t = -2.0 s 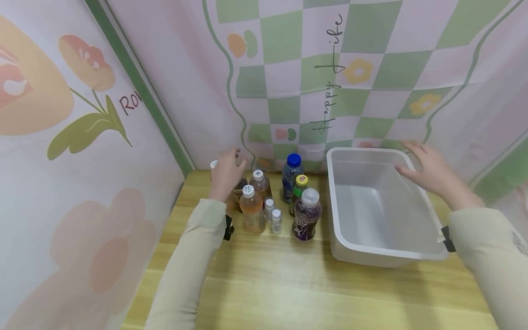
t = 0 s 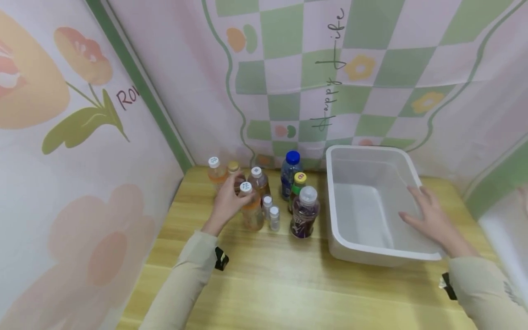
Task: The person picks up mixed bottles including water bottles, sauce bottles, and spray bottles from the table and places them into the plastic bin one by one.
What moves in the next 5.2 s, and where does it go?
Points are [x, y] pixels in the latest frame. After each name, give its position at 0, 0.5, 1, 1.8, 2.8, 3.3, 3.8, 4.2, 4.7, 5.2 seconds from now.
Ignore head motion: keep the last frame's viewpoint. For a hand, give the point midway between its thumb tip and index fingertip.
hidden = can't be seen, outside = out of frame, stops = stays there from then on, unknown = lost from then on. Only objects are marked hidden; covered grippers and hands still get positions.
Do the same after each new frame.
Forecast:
orange drink bottle with white cap: [251, 208] [251, 208] [251, 206] [248, 193] [276, 159] [304, 150] [336, 154] [352, 162] [353, 169] [350, 172]
left hand: [260, 183] [258, 184] [256, 184] [251, 164] [286, 123] [315, 114] [349, 120] [363, 131] [366, 144] [365, 152]

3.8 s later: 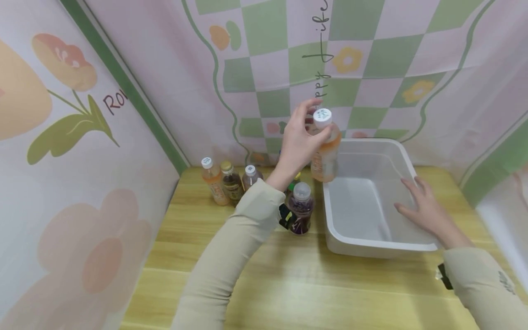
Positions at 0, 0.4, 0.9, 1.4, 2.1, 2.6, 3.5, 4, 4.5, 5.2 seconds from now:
orange drink bottle with white cap: [324, 149] [341, 157] [344, 163] [342, 166] [342, 170] [343, 169] [342, 171] [343, 169] [342, 166] [342, 165]
left hand: [337, 114] [352, 124] [357, 137] [357, 146] [358, 155] [357, 157] [356, 163] [356, 160] stops

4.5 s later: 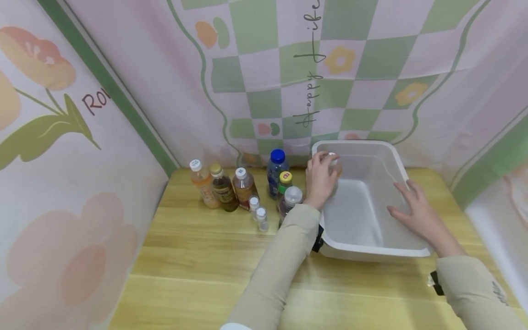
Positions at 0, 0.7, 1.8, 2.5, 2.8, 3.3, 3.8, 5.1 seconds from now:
left hand: [348, 162] [351, 160] [358, 152] [372, 150] [357, 154] [324, 164] [311, 175] [307, 188]

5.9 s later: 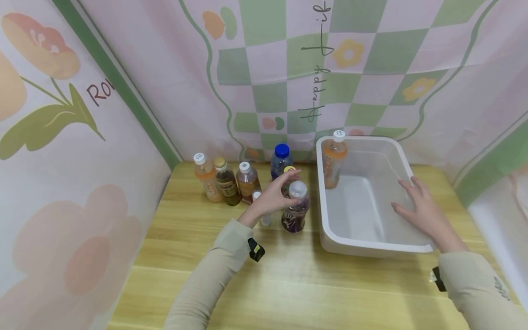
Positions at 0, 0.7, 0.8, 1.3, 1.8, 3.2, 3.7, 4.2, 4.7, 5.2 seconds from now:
purple drink bottle with clear cap: [295, 209] [295, 205] [296, 204] [297, 189] [310, 170] [353, 180] [342, 187] [339, 186] [340, 187] [338, 182]
left hand: [313, 186] [314, 180] [314, 177] [314, 161] [324, 134] [368, 146] [355, 158] [354, 163] [346, 155] [347, 155]

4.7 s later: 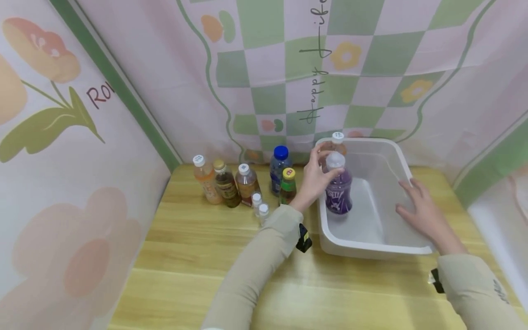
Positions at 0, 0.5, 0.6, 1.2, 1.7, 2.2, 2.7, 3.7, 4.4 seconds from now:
left hand: [344, 156] [346, 157] [347, 157] [349, 158] [349, 155] [346, 156] [344, 155] [332, 150] [316, 143]

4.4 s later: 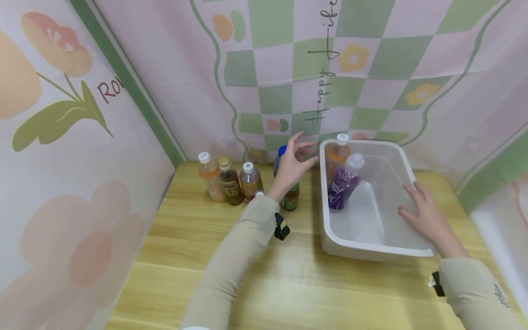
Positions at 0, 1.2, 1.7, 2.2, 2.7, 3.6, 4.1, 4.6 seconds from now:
blue bottle with blue cap: [280, 165] [280, 165] [280, 165] [280, 165] [284, 168] [278, 172] [276, 167] [280, 154]
left hand: [321, 144] [289, 145] [290, 145] [292, 146] [294, 147] [290, 148] [288, 140] [291, 124]

